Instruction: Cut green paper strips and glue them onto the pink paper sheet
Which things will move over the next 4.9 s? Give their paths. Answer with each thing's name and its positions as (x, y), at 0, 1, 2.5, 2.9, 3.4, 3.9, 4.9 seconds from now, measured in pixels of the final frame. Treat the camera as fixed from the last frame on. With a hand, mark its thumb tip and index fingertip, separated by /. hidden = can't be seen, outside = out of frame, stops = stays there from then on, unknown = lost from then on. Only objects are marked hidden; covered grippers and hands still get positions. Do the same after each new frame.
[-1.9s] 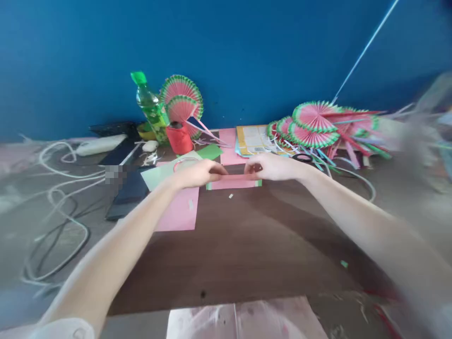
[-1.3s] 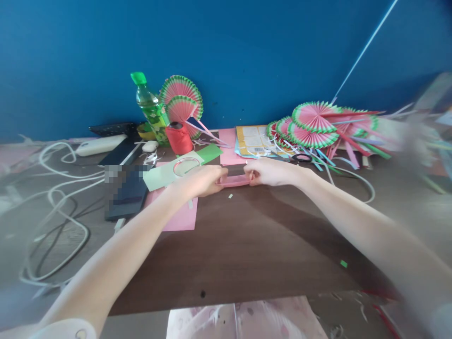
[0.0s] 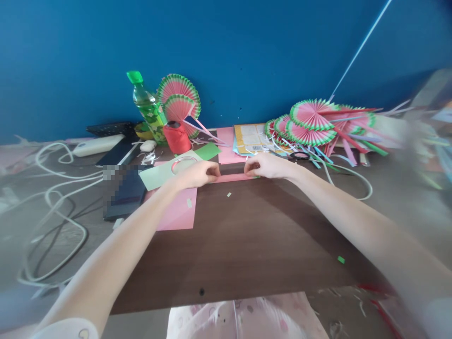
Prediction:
left hand: (214, 179)/(217, 180) (215, 180)/(227, 182) (211, 171)/(213, 172) (212, 177)/(215, 177) (208, 178)/(213, 171) (207, 176)/(213, 171) (206, 173)/(211, 169)
right hand: (248, 175)/(247, 177) (246, 177)/(234, 178) (252, 167)/(245, 169) (251, 171)/(247, 174) stops

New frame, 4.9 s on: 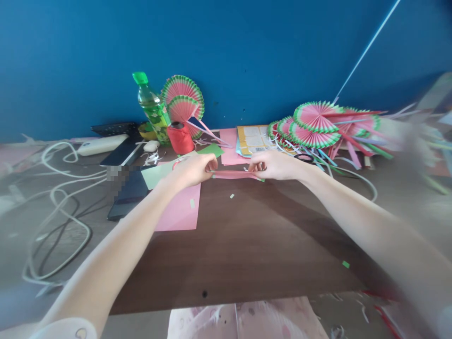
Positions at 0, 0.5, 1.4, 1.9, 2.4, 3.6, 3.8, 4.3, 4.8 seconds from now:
left hand: (209, 174)/(215, 170) (210, 177)/(215, 174) (212, 180)/(215, 179) (217, 179)/(220, 182) (221, 184)/(222, 187) (215, 190)/(224, 180) (212, 192)/(221, 180) (215, 185)/(221, 179) (217, 181)/(217, 180)
right hand: (256, 174)/(251, 175) (253, 173)/(250, 176) (260, 175)/(252, 178) (255, 181)/(249, 182) (253, 182)/(249, 184) (263, 189)/(254, 186) (258, 191)/(252, 188) (242, 181)/(248, 181) (246, 173)/(246, 176)

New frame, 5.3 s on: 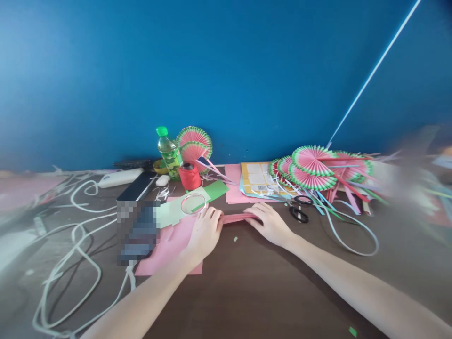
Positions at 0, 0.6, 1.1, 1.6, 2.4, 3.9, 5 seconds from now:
pleated pink paper with green edges: (237, 218) (259, 171) (260, 174) stops
left hand: (221, 218)/(223, 219) (211, 209)/(215, 206) (213, 212)/(219, 210) (215, 213)/(221, 213) (215, 213)/(221, 214) (216, 214)/(223, 216) (216, 217)/(223, 214)
right hand: (247, 219)/(244, 215) (270, 180)/(266, 176) (267, 192)/(261, 189) (262, 191)/(261, 191) (261, 197)/(256, 198) (258, 227)/(250, 213) (307, 293)/(294, 256)

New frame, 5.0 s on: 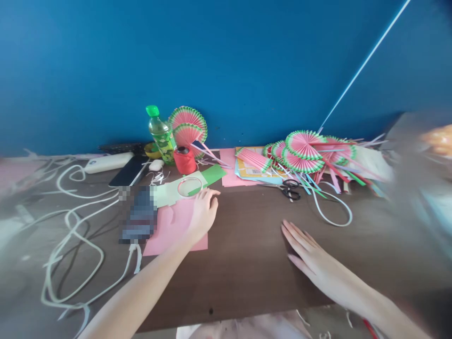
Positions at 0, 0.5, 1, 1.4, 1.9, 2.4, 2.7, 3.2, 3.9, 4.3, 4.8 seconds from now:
flat pink paper sheet: (178, 224) (204, 234) (211, 246) (225, 229) (243, 228) (243, 227) (243, 225) (246, 221) (242, 221) stops
bright green paper piece: (210, 175) (224, 178) (225, 181) (223, 177) stops
pale green paper piece: (178, 190) (199, 199) (200, 202) (195, 182) stops
thin white tape roll: (191, 186) (214, 192) (216, 194) (209, 177) stops
curled white tape backing strip: hidden hidden hidden (205, 216) (205, 216) (219, 215) (189, 241) (175, 232) stops
left hand: (213, 200)/(219, 197) (238, 222)/(246, 219) (224, 206)/(226, 192) (203, 189)/(217, 185) (211, 189)/(217, 187) (210, 220)/(218, 205) (188, 224)/(186, 228) (187, 199)/(197, 201) (199, 193)/(208, 188) (226, 205)/(234, 198) (228, 215)/(227, 199)
right hand: (292, 258)/(283, 230) (354, 278)/(339, 269) (237, 220)/(226, 208) (259, 234)/(249, 219) (271, 230)/(264, 219) (239, 217)/(231, 203) (241, 215)/(233, 200) (247, 211)/(236, 199) (245, 210)/(236, 201) (263, 192)/(256, 190) (292, 196)/(287, 194)

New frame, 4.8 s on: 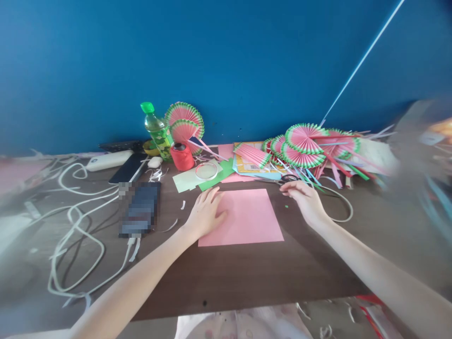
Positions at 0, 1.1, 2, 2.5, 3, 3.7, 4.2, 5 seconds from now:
bright green paper piece: (219, 174) (220, 177) (224, 178) (221, 177) (212, 173) (202, 168) stops
black-handled scissors: (288, 181) (288, 181) (287, 182) (287, 176) (283, 175) (250, 183) (248, 184) (249, 187)
left hand: (224, 211)/(224, 195) (201, 176)/(211, 176) (221, 186)/(220, 180) (218, 184)/(217, 178) (213, 182)/(209, 178) (204, 178)/(197, 180) (205, 179)/(198, 179) (208, 180)/(201, 181)
right hand: (289, 191)/(283, 189) (242, 168)/(232, 168) (291, 182)/(282, 175) (293, 179)/(283, 172) (286, 172)/(278, 169) (248, 192)/(246, 184) (248, 193)/(245, 185) (248, 193)/(244, 188)

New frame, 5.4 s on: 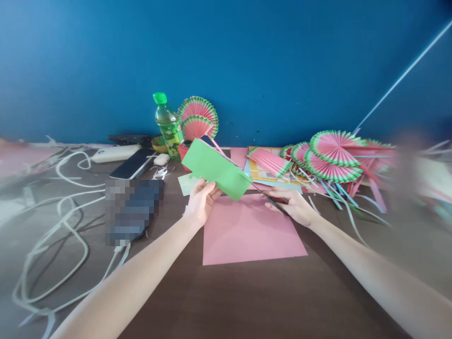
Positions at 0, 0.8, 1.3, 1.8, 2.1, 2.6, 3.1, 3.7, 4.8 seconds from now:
bright green paper piece: (217, 169) (218, 173) (224, 175) (226, 178) (227, 178) (227, 178) (235, 185) (235, 187) (242, 194)
left hand: (217, 183)/(210, 184) (222, 184)/(217, 178) (228, 187)/(225, 181) (230, 190)/(227, 187) (229, 190)/(226, 187) (226, 185)/(228, 187) (232, 190)/(228, 198) (234, 191)/(232, 202) (229, 189)/(233, 187)

